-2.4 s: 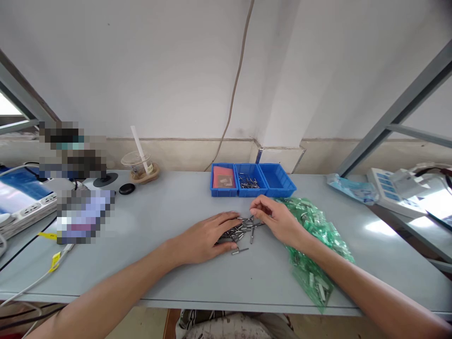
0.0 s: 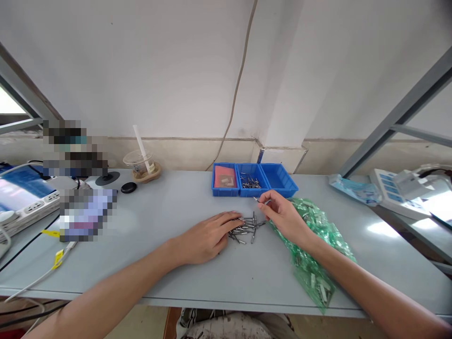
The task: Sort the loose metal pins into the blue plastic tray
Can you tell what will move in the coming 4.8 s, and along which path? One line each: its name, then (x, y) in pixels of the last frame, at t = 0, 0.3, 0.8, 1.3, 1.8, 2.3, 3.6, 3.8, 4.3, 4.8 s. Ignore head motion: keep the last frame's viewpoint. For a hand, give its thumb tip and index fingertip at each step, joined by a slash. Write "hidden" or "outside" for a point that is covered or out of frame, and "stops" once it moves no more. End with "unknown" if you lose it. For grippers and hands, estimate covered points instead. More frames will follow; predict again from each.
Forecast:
metal pin: (257, 200) (256, 200) (261, 193) (267, 192) (258, 199) (259, 199) (251, 205) (252, 204) (264, 190) hidden
left hand: (224, 235)/(247, 224) (226, 238)/(248, 224) (237, 246)/(248, 225) (236, 242)/(247, 225) (237, 244)/(248, 224) (239, 263)/(248, 224) (233, 236)/(247, 224) stops
right hand: (259, 203)/(261, 204) (257, 204)/(260, 207) (265, 195)/(262, 204) (270, 190)/(271, 202) (261, 201)/(262, 203) (263, 197)/(264, 210) (255, 209)/(259, 212) (256, 207)/(260, 210) (264, 190)/(265, 199) (263, 193)/(259, 191)

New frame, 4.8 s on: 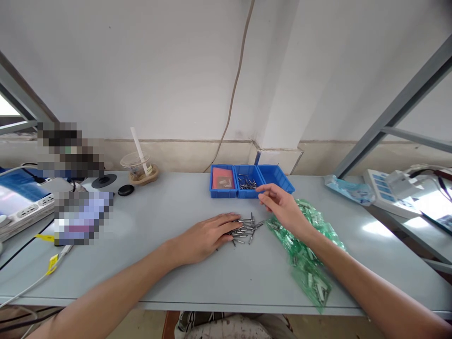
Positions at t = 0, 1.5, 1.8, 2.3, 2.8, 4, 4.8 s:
metal pin: hidden (249, 208) (251, 206) (252, 207) (252, 206) (260, 198) (256, 198)
right hand: (260, 194)/(257, 192) (252, 209)/(255, 212) (254, 207)/(257, 211) (256, 205)/(259, 214) (255, 205)/(258, 212) (262, 194)/(265, 210) (256, 201)/(263, 204)

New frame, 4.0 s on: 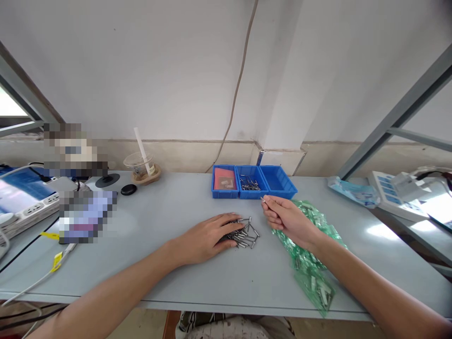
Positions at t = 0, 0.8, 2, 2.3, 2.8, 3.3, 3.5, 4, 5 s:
metal pin: (263, 199) (259, 199) (253, 209) (256, 200) (257, 200) (265, 192) hidden hidden hidden
metal pin: hidden hidden hidden hidden hidden hidden hidden (250, 222) (256, 205)
right hand: (265, 195)/(267, 211) (259, 202)/(266, 205) (255, 210)/(261, 212) (262, 202)/(256, 211) (260, 203)/(265, 205) (266, 190)/(266, 203) (265, 189)/(259, 193) (254, 223)/(251, 223) (262, 200)/(252, 204)

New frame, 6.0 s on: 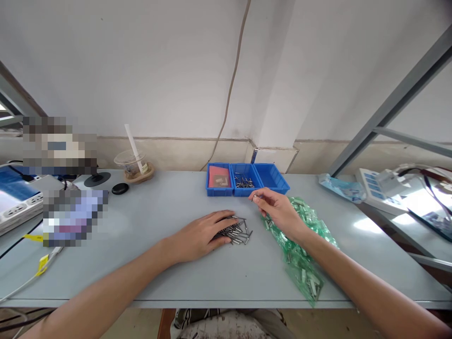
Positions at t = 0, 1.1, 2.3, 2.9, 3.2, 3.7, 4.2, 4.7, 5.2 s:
metal pin: (253, 197) (249, 196) (247, 198) (258, 190) (258, 193) (252, 195) (258, 187) hidden hidden
right hand: (254, 196)/(251, 200) (252, 200)/(253, 200) (253, 200)/(254, 202) (261, 194)/(258, 195) (259, 196)/(259, 196) (256, 198)/(252, 201) (261, 186)/(257, 194) (245, 227)/(248, 219) (249, 218)/(247, 215)

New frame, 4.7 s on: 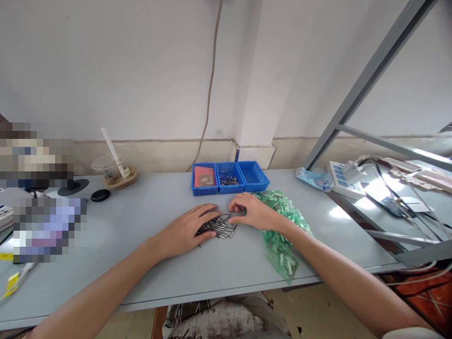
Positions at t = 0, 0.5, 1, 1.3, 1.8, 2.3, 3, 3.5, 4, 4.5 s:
metal pin: (228, 216) (228, 213) (237, 201) (235, 195) (236, 195) (237, 189) (232, 193) (236, 188) (241, 189) (239, 193)
left hand: (215, 233)/(223, 214) (215, 233)/(223, 214) (216, 238)/(227, 218) (220, 248)/(231, 222) (219, 247)/(227, 220) (218, 245)/(226, 219) unknown
right hand: (229, 222)/(232, 213) (233, 213)/(231, 210) (236, 202)/(238, 206) (236, 196)/(235, 199) (237, 192)/(243, 195) (241, 186)/(245, 199) (239, 195)/(242, 198) (240, 188)/(238, 193) (239, 188)/(244, 191) (237, 191)/(242, 197)

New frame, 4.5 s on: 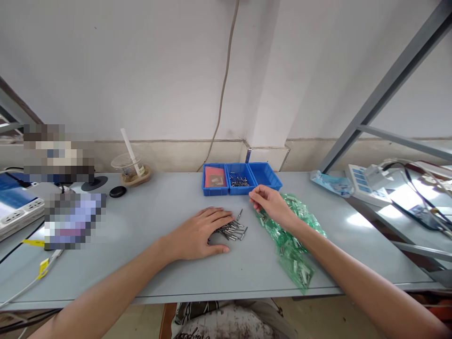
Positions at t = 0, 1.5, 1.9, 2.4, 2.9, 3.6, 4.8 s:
metal pin: hidden hidden hidden hidden hidden (241, 230) (242, 201)
right hand: (249, 193)/(253, 200) (249, 197)/(252, 199) (252, 188)/(256, 199) (252, 186)/(252, 194) (252, 184)/(248, 183) (243, 229)/(250, 231) (246, 202)/(249, 207)

